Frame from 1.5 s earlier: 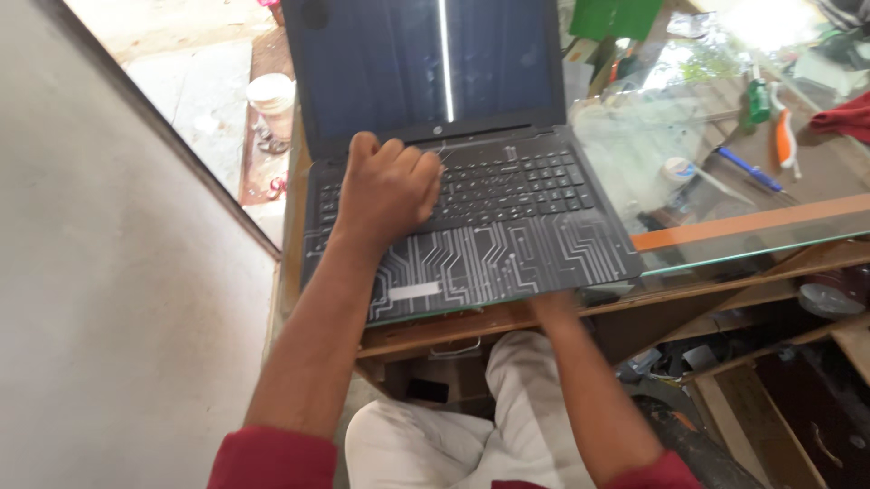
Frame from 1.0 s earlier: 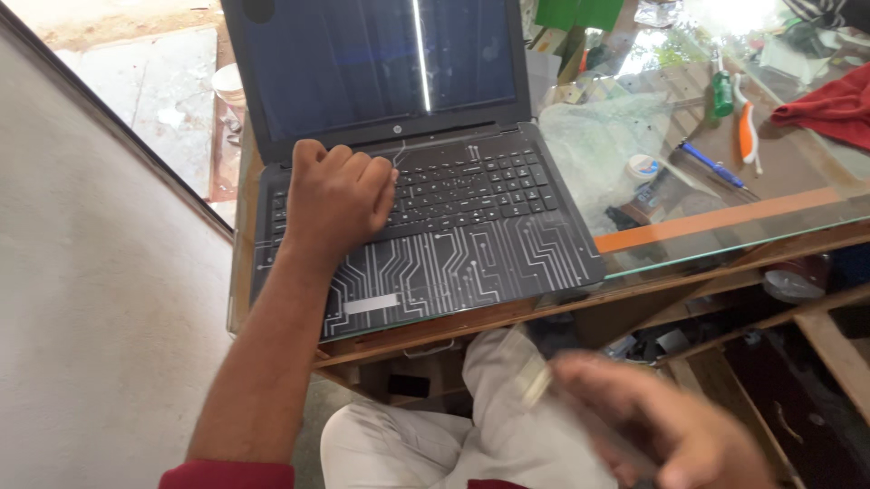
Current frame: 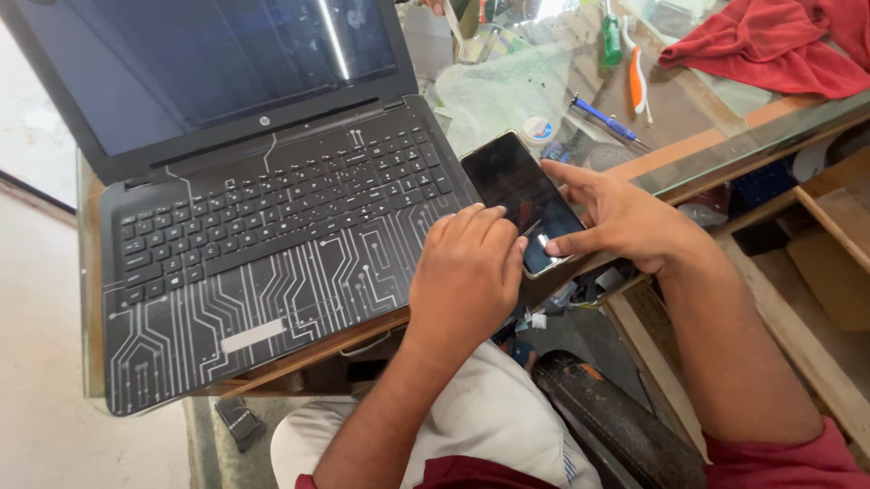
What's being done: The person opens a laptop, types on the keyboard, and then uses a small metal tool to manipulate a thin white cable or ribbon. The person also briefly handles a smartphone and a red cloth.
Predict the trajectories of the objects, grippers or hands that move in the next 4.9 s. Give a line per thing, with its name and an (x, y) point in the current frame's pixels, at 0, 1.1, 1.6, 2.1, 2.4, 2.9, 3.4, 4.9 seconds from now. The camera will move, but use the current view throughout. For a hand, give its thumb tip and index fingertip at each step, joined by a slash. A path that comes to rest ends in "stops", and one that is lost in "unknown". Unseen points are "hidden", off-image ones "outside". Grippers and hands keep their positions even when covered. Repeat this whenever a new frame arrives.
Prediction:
curved metal tweezers: hidden (475, 42) (537, 18) (551, 150) (543, 136) (533, 98) (623, 177) (334, 366)
small thin metal blade: (531, 228) (515, 230) (512, 235) (512, 238) (514, 241) (514, 238) (514, 243) hidden
left hand: (522, 242)/(512, 230) (507, 246)/(497, 239) (505, 249)/(497, 237) (505, 251)/(496, 237) (507, 251)/(497, 237) (507, 253)/(498, 242) (507, 258)/(497, 249) (363, 377)/(333, 336)
right hand: (551, 254)/(538, 169) (503, 76)/(516, 83) (525, 17)/(535, 16) (518, 187)/(545, 104) (514, 192)/(526, 108) (536, 117)/(533, 59) (625, 144)/(599, 121) (474, 310)/(459, 300)

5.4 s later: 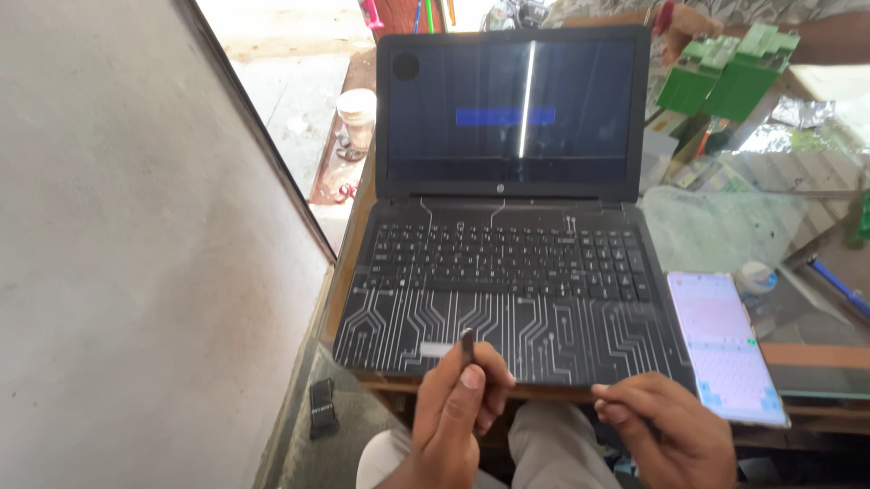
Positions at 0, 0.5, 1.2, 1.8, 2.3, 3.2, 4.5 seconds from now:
curved metal tweezers: (468, 350) (466, 312) (531, 423) (554, 458) (369, 223) (466, 221) (462, 420)
left hand: (472, 368)/(508, 385) (472, 314)/(464, 329) (543, 423)/(517, 411) (557, 455)/(525, 428) (377, 236)/(391, 229) (442, 239)/(457, 244) (460, 405)/(478, 384)
right hand: (610, 406)/(604, 387) (586, 412)/(579, 395) (584, 401)/(581, 387) (580, 405)/(592, 417) (582, 366)/(582, 357) (563, 339)/(563, 334) (560, 344)/(548, 324)

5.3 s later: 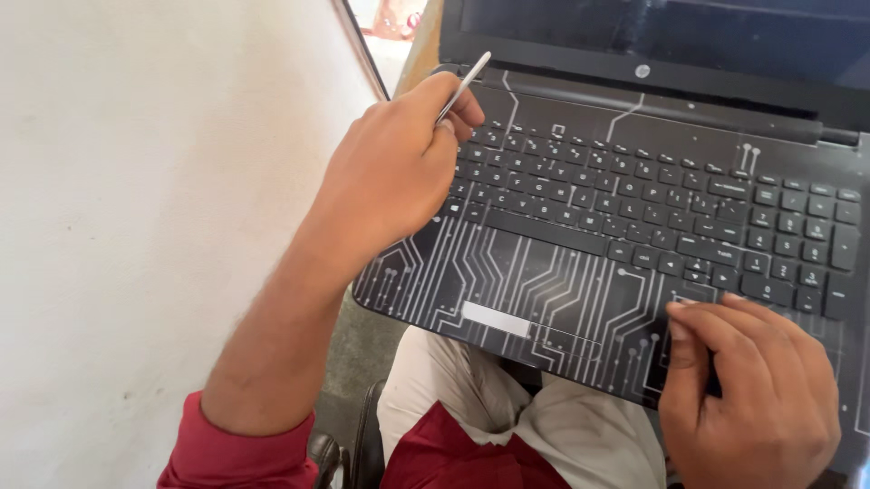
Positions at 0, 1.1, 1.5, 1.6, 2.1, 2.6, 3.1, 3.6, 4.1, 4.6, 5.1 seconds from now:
curved metal tweezers: (461, 90) (629, 125) (695, 130) (699, 143) (768, 200) (834, 213) (765, 306) (525, 324) (535, 376) outside (660, 456)
left hand: (441, 121)/(465, 118) (581, 147)/(591, 151) (633, 157)/(648, 155) (648, 162)/(659, 158) (712, 218)/(726, 222) (751, 230)/(768, 228) (739, 325)/(745, 305) (508, 304)/(540, 305) (487, 384)/(518, 379) (531, 471)/(647, 474) (672, 469)/(680, 454)
right hand: (684, 314)/(684, 320) (679, 322)/(682, 316) (678, 329)/(679, 319) (677, 329)/(678, 319) (677, 332)/(677, 311) (670, 330)/(675, 307) (681, 330)/(692, 310) (693, 363)/(715, 348) (668, 433)/(664, 407) (713, 450)/(725, 440) (781, 460)/(792, 445)

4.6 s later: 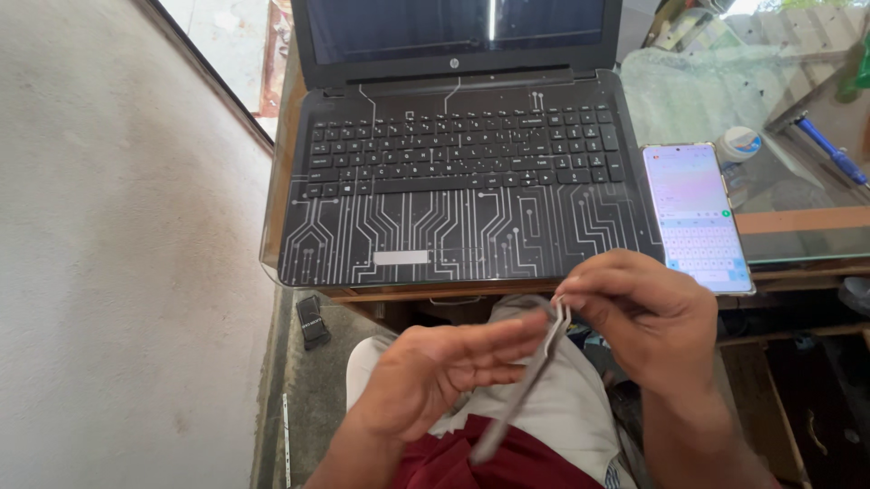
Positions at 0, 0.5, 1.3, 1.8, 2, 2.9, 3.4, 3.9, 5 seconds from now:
curved metal tweezers: (525, 380) (545, 319) (564, 350) (622, 381) (668, 409) (725, 433) (738, 447) (743, 457) (768, 423)
small thin metal blade: hidden (581, 278) (609, 310) hidden hidden (783, 406) (815, 431) (837, 414) (842, 441)
left hand: (434, 333)/(523, 316) (552, 322)/(559, 314) (561, 322)/(566, 334) (630, 357)/(610, 367) (670, 387)/(637, 395) (746, 418)/(714, 427) (758, 430)/(725, 439) (760, 441)/(723, 448) (776, 411)/(753, 413)
right hand: (569, 293)/(570, 279) (606, 278)/(607, 264) (611, 303)/(631, 299) (650, 340)/(660, 340) (755, 307)/(776, 316) (784, 407)/(809, 418) (791, 430)/(825, 436) (807, 437)/(839, 441) (817, 443)/(856, 445)

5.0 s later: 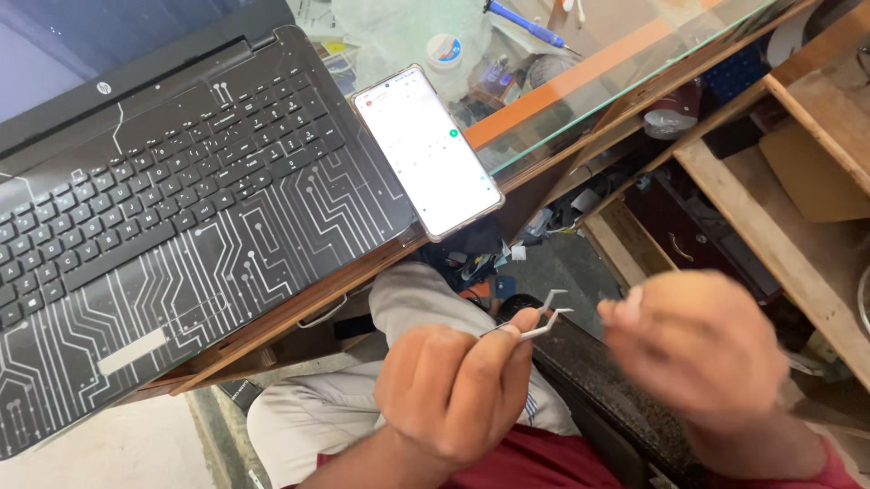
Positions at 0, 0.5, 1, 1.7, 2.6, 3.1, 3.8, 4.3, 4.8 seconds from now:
curved metal tweezers: (523, 329) (517, 348) (515, 356) (508, 346) (499, 340) (499, 336) (495, 358) (485, 347) (473, 335)
small thin metal blade: (605, 297) (562, 295) (545, 307) hidden hidden (537, 290) (546, 236) hidden hidden
left hand: (530, 311)/(505, 328) (528, 318)/(511, 352) (523, 328)/(505, 364) (520, 317)/(507, 355) (501, 311)/(490, 357) (500, 308)/(495, 344) (504, 323)/(491, 358) (493, 315)/(487, 347) (481, 304)/(475, 340)
right hand: (593, 308)/(610, 298) (558, 307)/(569, 312) (550, 313)/(557, 317) (559, 307)/(570, 309) (548, 287)/(556, 287) (529, 316)/(542, 307) (547, 249)/(550, 255) (540, 292)/(551, 294) (547, 324)/(563, 326)

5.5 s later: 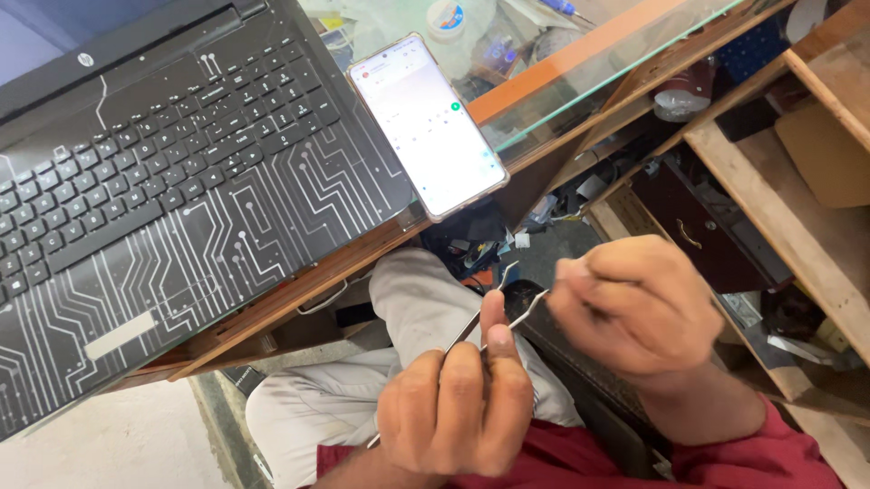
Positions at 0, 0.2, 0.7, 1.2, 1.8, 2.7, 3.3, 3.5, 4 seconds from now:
curved metal tweezers: (483, 326) (485, 320) (480, 324) (390, 401) outside outside (490, 470) (476, 454) outside
small thin metal blade: hidden hidden hidden (456, 317) hidden hidden hidden hidden (400, 465)
left hand: (487, 293)/(488, 336) (483, 291)/(488, 335) (482, 294)/(481, 329) (397, 394)/(394, 392) outside outside outside (493, 445)/(500, 450) (389, 477)/(373, 471)
right hand: (550, 293)/(565, 303) (545, 286)/(557, 295) (561, 254)/(582, 273) (492, 334)/(474, 322) (470, 471)/(442, 469) outside/(541, 482) outside outside/(564, 474) (426, 463)/(406, 480)

